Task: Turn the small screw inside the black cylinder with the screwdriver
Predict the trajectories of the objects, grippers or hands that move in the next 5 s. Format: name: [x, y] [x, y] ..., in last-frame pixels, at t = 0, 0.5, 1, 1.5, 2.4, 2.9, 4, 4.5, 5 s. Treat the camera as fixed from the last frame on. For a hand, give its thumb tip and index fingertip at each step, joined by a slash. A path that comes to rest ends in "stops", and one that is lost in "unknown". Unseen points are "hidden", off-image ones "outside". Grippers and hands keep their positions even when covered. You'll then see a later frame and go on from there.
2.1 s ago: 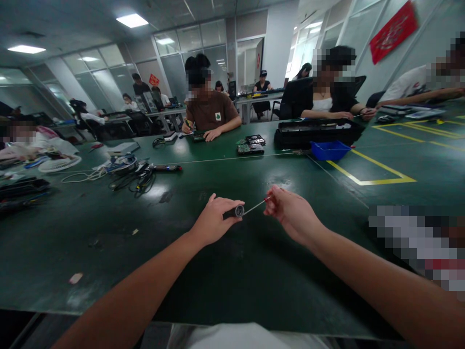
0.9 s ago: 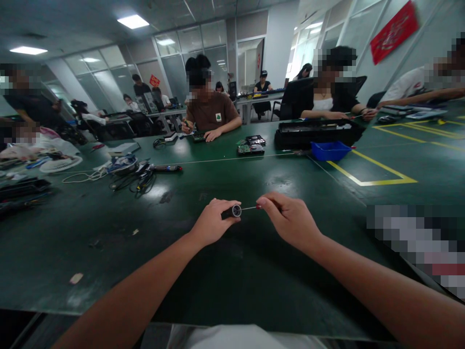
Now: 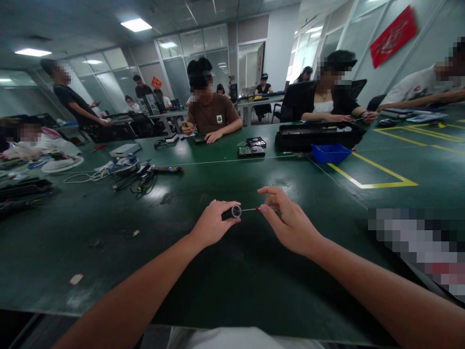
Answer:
small red-handled screwdriver: [259, 208] [260, 207] [265, 200] [260, 202] [260, 207] [261, 201] [260, 206] stops
right hand: [262, 205]/[256, 194] [264, 200]/[260, 200] [273, 186]/[268, 194] [265, 194]/[262, 198] [264, 200]/[259, 201] [267, 194]/[264, 195] [261, 202]/[259, 205] [262, 202]/[255, 198] [263, 201]/[259, 197]

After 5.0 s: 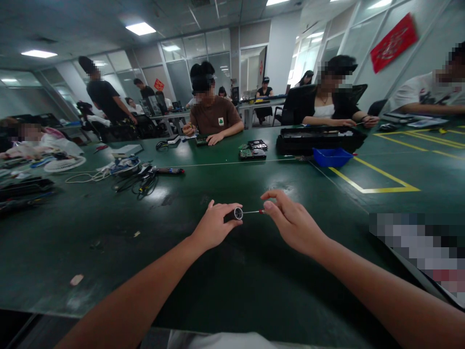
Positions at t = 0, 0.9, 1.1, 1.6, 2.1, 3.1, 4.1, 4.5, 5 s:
right hand: [265, 204]/[261, 200] [271, 193]/[267, 199] [267, 199]/[263, 202] [265, 200]/[262, 203] [266, 199]/[263, 202] [269, 202]/[261, 203] [275, 189]/[272, 198] [272, 193]/[267, 199] [269, 196]/[267, 202]

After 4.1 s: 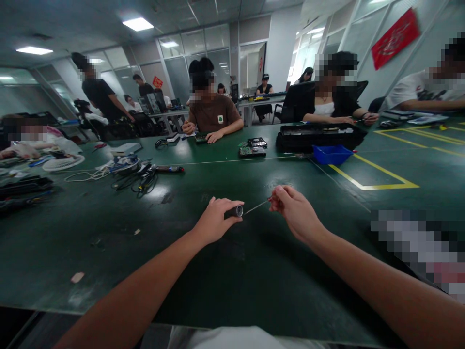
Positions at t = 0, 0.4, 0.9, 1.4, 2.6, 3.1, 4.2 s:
right hand: [275, 185]/[271, 194] [271, 189]/[267, 196] [269, 192]/[266, 198] [265, 198]/[263, 202] [265, 200]/[261, 201] [266, 199]/[259, 196] [270, 191]/[266, 197]

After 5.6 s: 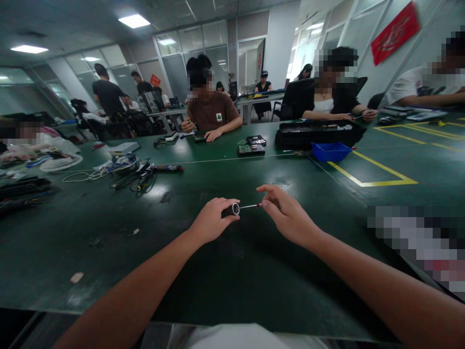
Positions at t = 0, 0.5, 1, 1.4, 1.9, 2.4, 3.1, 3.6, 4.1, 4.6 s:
black cylinder with silver rim: [230, 210] [230, 211] [232, 207] [227, 206] [228, 213] [237, 227] [201, 198] stops
small red-handled screwdriver: [259, 206] [259, 207] [266, 199] [265, 197] [266, 192] [265, 193] stops
small round connector insert: [235, 208] [236, 209] [238, 207] [245, 226] [245, 226] [244, 226] [202, 193] [199, 193] [201, 194] [202, 195]
left hand: [238, 217]/[241, 203] [238, 217]/[240, 202] [237, 215]/[241, 200] [235, 212]/[236, 200] [241, 218]/[237, 215] [247, 230]/[246, 225] [203, 183]/[208, 186] [199, 188]/[203, 185] [202, 190]/[205, 185] [201, 192]/[205, 186]
right hand: [263, 199]/[256, 190] [264, 197]/[258, 191] [273, 184]/[269, 194] [272, 185]/[268, 193] [276, 183]/[272, 188] [275, 185]/[270, 190] [274, 186]/[269, 191] stops

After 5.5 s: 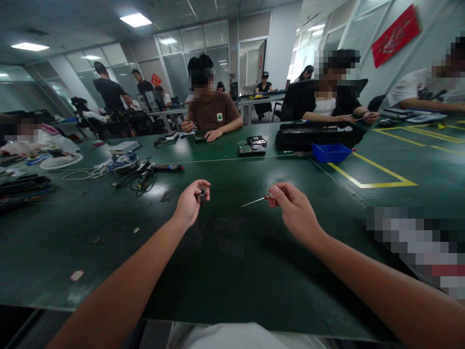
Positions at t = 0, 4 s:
black cylinder with silver rim: [201, 196] [64, 199]
left hand: [202, 192]/[208, 186] [82, 190]/[80, 186]

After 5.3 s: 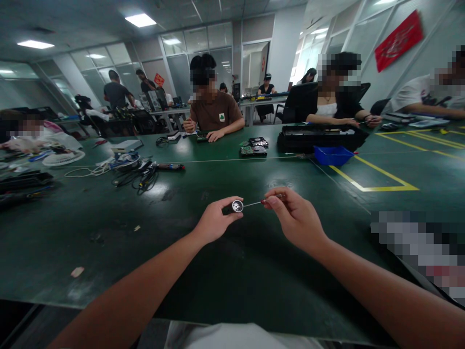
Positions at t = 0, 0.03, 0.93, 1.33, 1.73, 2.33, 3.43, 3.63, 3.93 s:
black cylinder with silver rim: [232, 207] [232, 208] [230, 206] [233, 210] [234, 212] [236, 214] [239, 217] [237, 214] [237, 212]
small red-handled screwdriver: [262, 202] [262, 202] [257, 215] [261, 205] [262, 207] [264, 201] [263, 207] [266, 204] [265, 202]
small round connector insert: [238, 206] [238, 206] [235, 204] [239, 209] [240, 210] [242, 213] [245, 216] [244, 213] [243, 211]
left hand: [242, 215]/[244, 200] [242, 215]/[244, 200] [240, 212]/[240, 198] [242, 218]/[245, 202] [243, 220]/[247, 205] [244, 221]/[248, 206] [245, 224]/[251, 208] [244, 221]/[249, 205] [245, 220]/[248, 204]
right hand: [269, 198]/[265, 197] [269, 198]/[265, 197] [260, 221]/[252, 215] [266, 206]/[262, 205] [266, 204]/[258, 194] [271, 192]/[266, 197] [267, 201]/[263, 204] [269, 197]/[266, 200] [268, 198]/[264, 199]

